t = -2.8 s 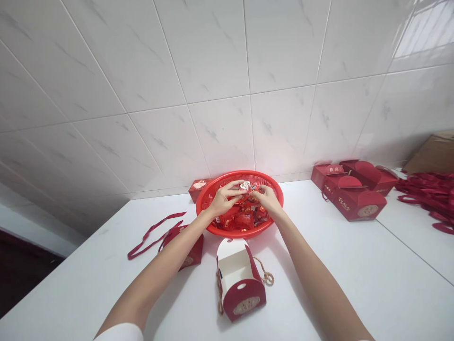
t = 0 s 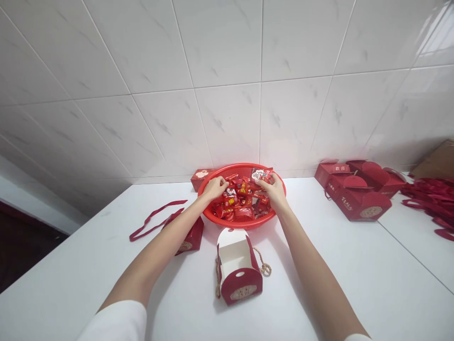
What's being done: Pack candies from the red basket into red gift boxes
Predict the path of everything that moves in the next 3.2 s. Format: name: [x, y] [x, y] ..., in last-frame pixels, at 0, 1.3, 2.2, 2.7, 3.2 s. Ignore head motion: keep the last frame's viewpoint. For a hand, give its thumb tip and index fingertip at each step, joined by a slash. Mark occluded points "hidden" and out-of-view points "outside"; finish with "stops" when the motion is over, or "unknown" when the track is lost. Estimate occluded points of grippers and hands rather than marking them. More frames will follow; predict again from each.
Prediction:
bunch of red and white candy packets: [262, 176] [263, 177] [263, 173] [230, 230] [227, 248]
right hand: [254, 179]/[263, 176] [254, 178]/[262, 175] [257, 182]/[261, 167] [229, 248]/[227, 216] [231, 254]/[234, 241]

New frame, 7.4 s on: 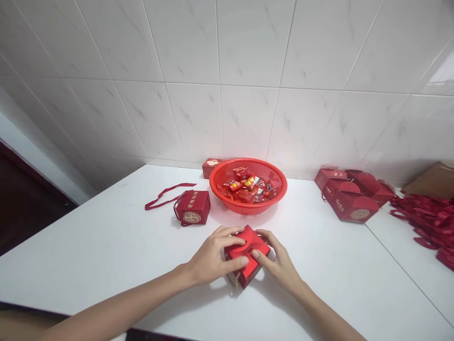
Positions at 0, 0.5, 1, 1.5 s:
red gift box with tan rope handles: [246, 255] [241, 246] [242, 251] [214, 260]
left hand: [247, 261]/[247, 244] [235, 251]/[240, 232] [230, 229]/[235, 210] [210, 246]/[236, 201]
right hand: [253, 250]/[254, 232] [259, 239]/[261, 244] [262, 211]/[264, 216] [224, 225]/[223, 217]

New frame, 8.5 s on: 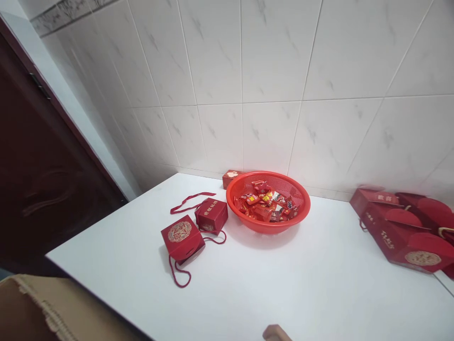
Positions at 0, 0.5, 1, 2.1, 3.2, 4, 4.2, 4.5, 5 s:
red floral bag-shaped gift box: hidden hidden hidden [258, 257] [280, 264] stops

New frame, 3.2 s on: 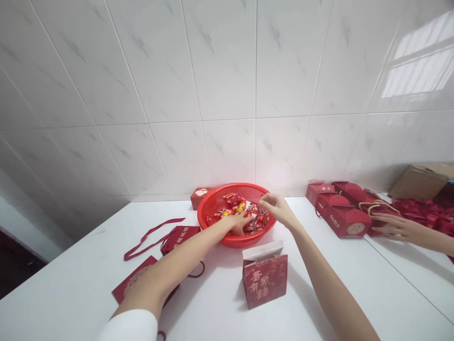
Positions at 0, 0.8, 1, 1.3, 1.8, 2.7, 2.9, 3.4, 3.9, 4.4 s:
handful of small wrapped candies: hidden [245, 203] [245, 204] [245, 207] [250, 200] [247, 202] [246, 199] [254, 195] stops
left hand: [244, 241]/[255, 221] [251, 214]/[250, 202] [248, 214]/[252, 200] [242, 213]/[252, 197] [239, 201]/[239, 191] [248, 201]/[251, 201] [247, 198]/[250, 197] [240, 189]/[243, 193] [232, 234]/[230, 222] [236, 203]/[236, 196]
right hand: [258, 201]/[260, 205] [246, 201]/[247, 201] [246, 200]/[248, 201] [246, 207]/[247, 203] [251, 203]/[250, 195] [248, 207]/[249, 201] [247, 204]/[247, 198] [250, 197]/[253, 197] stops

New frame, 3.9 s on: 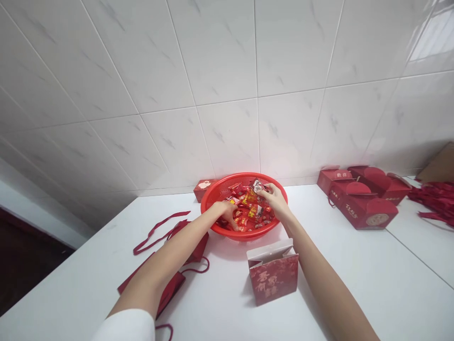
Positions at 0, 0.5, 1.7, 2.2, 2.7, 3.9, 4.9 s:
left hand: [237, 227]/[236, 214] [240, 194]/[240, 187] [246, 201]/[247, 199] [238, 223]/[236, 220] unknown

